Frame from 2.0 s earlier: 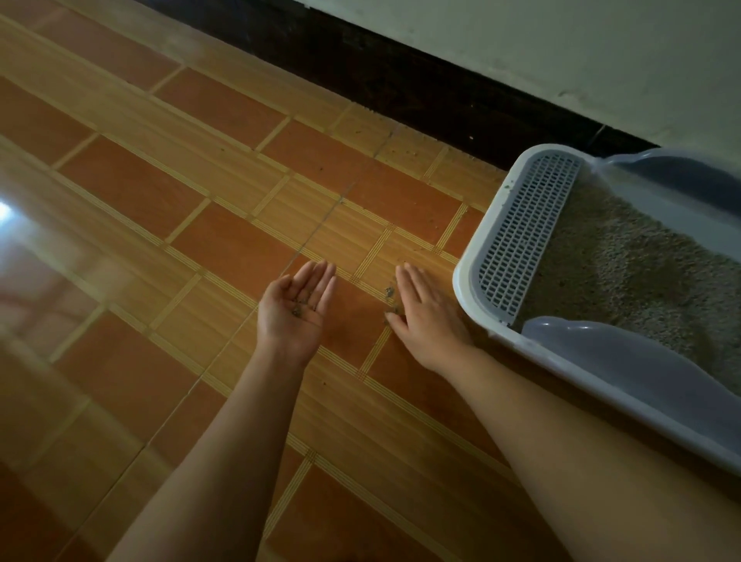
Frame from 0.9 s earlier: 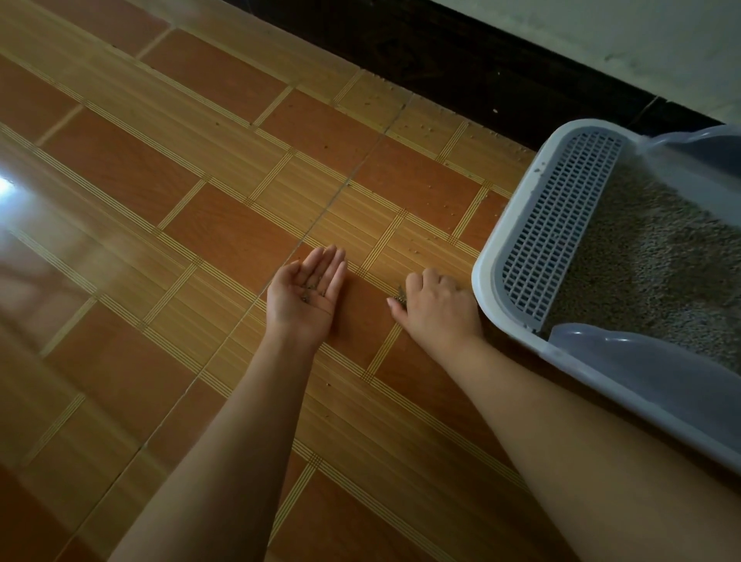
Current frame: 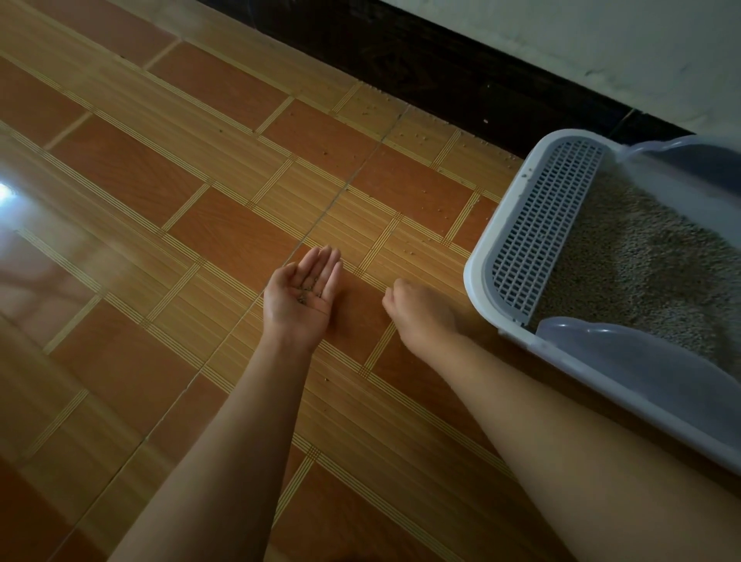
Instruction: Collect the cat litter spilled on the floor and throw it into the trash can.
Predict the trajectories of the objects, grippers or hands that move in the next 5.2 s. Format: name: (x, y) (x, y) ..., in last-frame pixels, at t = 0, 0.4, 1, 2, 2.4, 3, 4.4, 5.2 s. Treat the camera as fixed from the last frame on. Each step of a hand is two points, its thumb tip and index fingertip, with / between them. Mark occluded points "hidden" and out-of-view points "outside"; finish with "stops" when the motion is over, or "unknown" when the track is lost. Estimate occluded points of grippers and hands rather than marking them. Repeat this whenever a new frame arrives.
right hand: (392, 294)/(393, 297) (397, 258)/(414, 270) (400, 258)/(412, 259) unknown

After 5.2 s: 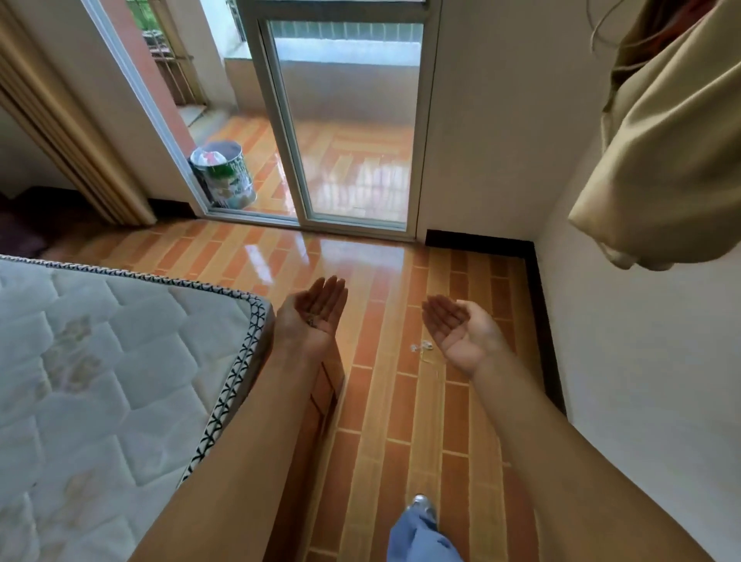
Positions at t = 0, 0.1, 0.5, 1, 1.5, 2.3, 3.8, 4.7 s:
small clump of gray cat litter: (310, 321) (320, 282) (314, 207) (288, 139) (262, 106) (177, 83) (185, 108) hidden
left hand: (314, 296)/(328, 283) (323, 258)/(336, 245) (312, 187)/(322, 175) (285, 125)/(293, 114) (254, 97)/(261, 86) (172, 75)/(179, 67) (187, 106)/(190, 101) (211, 157)/(217, 165)
right hand: (452, 306)/(434, 300) (447, 268)/(431, 259) (404, 181)/(393, 173) (358, 119)/(347, 113) (317, 87)/(308, 83) (226, 76)/(217, 73) (218, 105)/(211, 105) (229, 150)/(229, 158)

